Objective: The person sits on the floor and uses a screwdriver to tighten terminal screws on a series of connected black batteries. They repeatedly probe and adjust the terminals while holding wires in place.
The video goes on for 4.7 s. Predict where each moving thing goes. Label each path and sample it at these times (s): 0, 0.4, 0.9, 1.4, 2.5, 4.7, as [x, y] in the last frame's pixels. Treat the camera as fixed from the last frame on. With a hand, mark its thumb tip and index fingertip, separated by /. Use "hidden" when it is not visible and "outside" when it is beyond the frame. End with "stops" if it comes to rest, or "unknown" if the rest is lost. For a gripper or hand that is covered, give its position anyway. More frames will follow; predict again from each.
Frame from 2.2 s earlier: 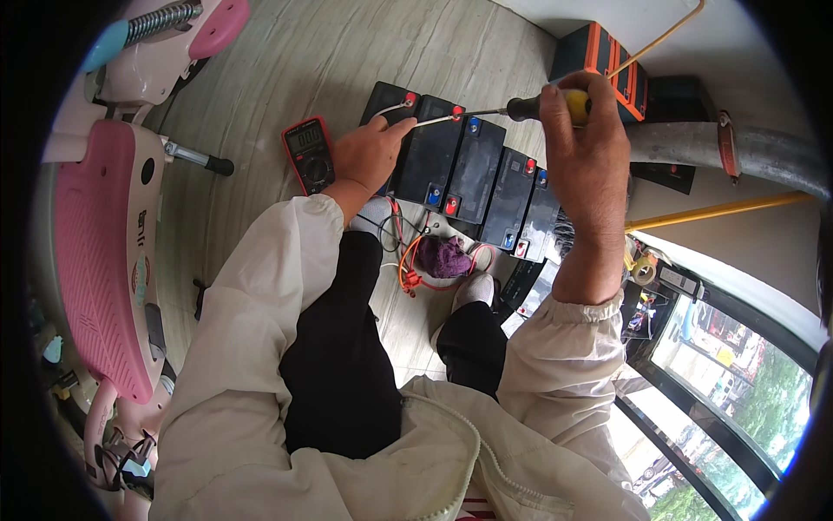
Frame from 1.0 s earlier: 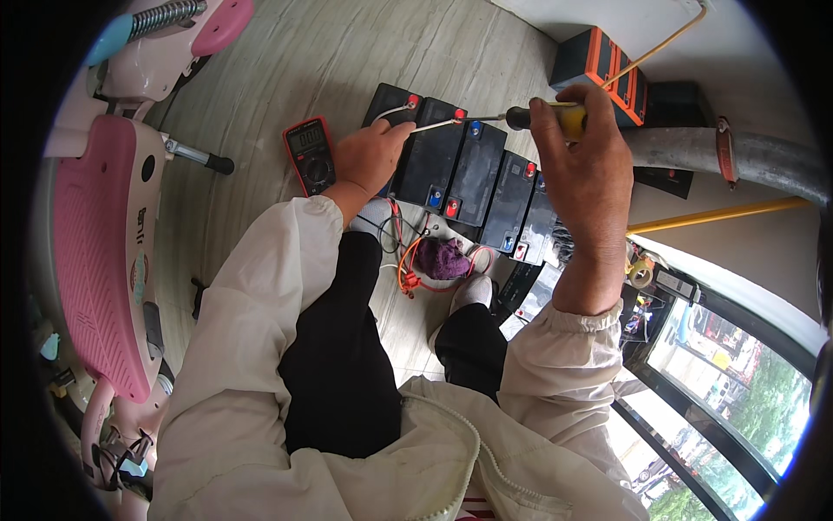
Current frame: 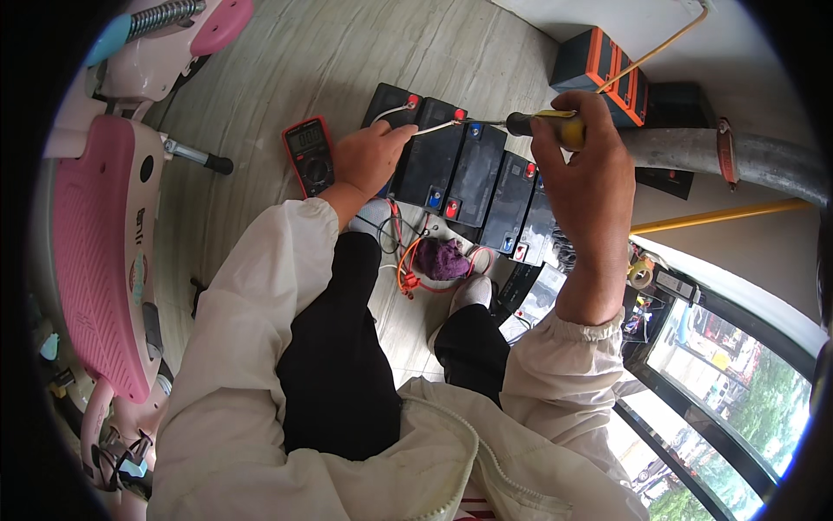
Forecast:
yellow and black screwdriver: [522, 124] [520, 122] [515, 126] [508, 132] [515, 132] [553, 121]
white jumper wire with ring terminals: [420, 133] [427, 138] [410, 143] [386, 154] [381, 132] [371, 130]
small metal terminal screw: [458, 122] [458, 121] [441, 127] [420, 142] [385, 150] hidden
left hand: [400, 140]/[415, 127] [408, 146]/[421, 136] [390, 150]/[404, 138] [366, 165]/[381, 150] [378, 140]/[393, 144] [456, 128]/[459, 105]
right hand: [537, 125]/[560, 112] [536, 125]/[559, 102] [538, 131]/[559, 105] [526, 121]/[559, 107] [571, 110]/[583, 113] [594, 108]/[612, 113]

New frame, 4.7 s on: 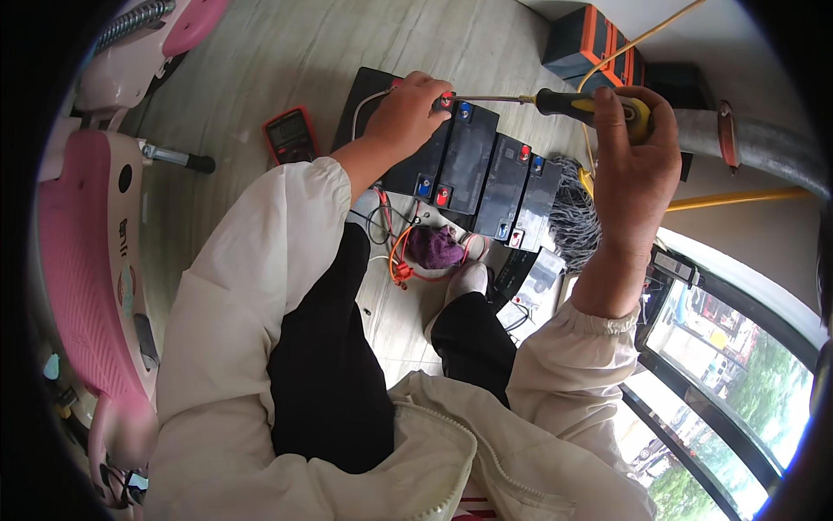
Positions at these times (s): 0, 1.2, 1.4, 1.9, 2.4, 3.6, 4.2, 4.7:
yellow and black screwdriver: [552, 103] [537, 99] [537, 98] [529, 94] [533, 96] [510, 61] [512, 63] [512, 71]
white jumper wire with ring terminals: [355, 117] [354, 116] [353, 115] [352, 116] [354, 116] [389, 94] stops
left hand: [445, 111]/[449, 87] [455, 105]/[449, 99] [454, 105]/[447, 99] [447, 100]/[445, 94] [448, 103]/[448, 98] [389, 111]/[379, 78] stops
right hand: [597, 89]/[616, 95] [561, 107]/[586, 77] [559, 105]/[583, 74] [550, 106]/[571, 73] [553, 104]/[575, 71] [520, 41]/[554, 24] [521, 44]/[552, 31] [530, 51]/[556, 42]

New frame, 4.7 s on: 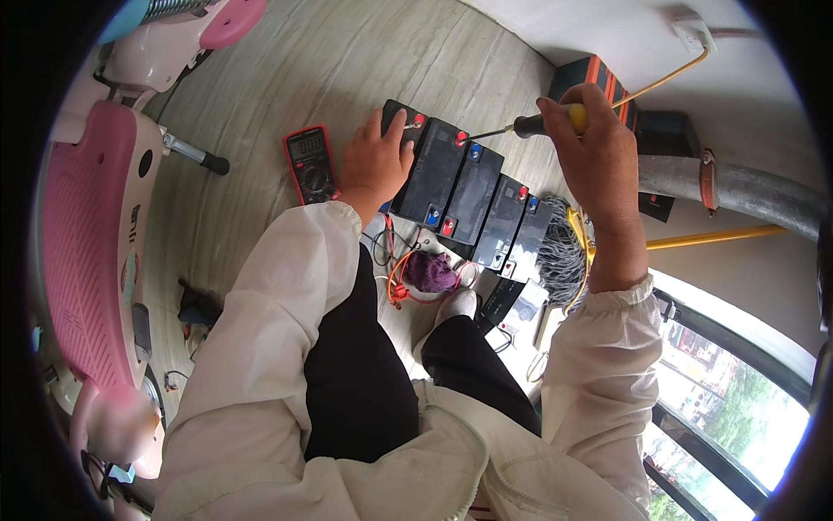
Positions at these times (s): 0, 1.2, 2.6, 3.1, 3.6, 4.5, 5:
right hand: [545, 112]/[566, 104] [540, 106]/[563, 96] [539, 110]/[568, 108] [544, 113]/[572, 111] [548, 119]/[580, 120] [531, 110]/[563, 114] [542, 110]/[568, 109]

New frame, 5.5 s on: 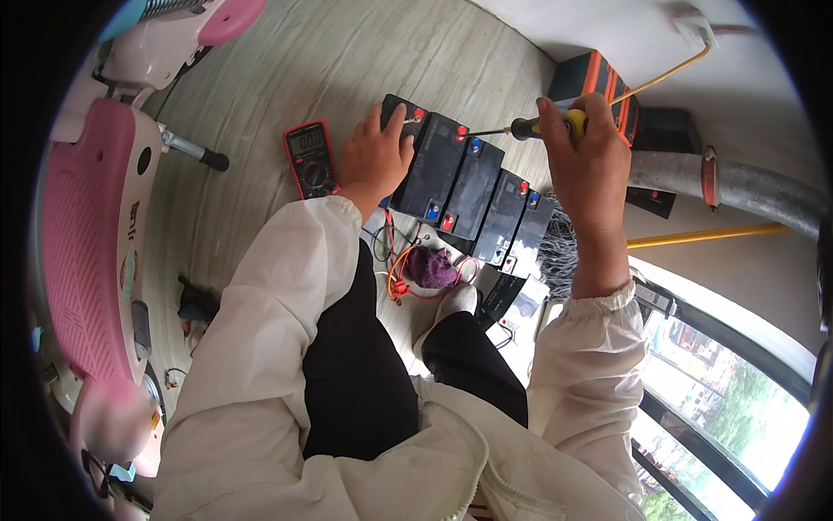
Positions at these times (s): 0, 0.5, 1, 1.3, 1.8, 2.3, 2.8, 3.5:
right hand: [546, 113]/[569, 110] [554, 110]/[575, 112] [550, 107]/[569, 115] [550, 105]/[571, 107] [548, 110]/[569, 113] [551, 118]/[576, 119] [557, 106]/[584, 113] [555, 114]/[584, 124]

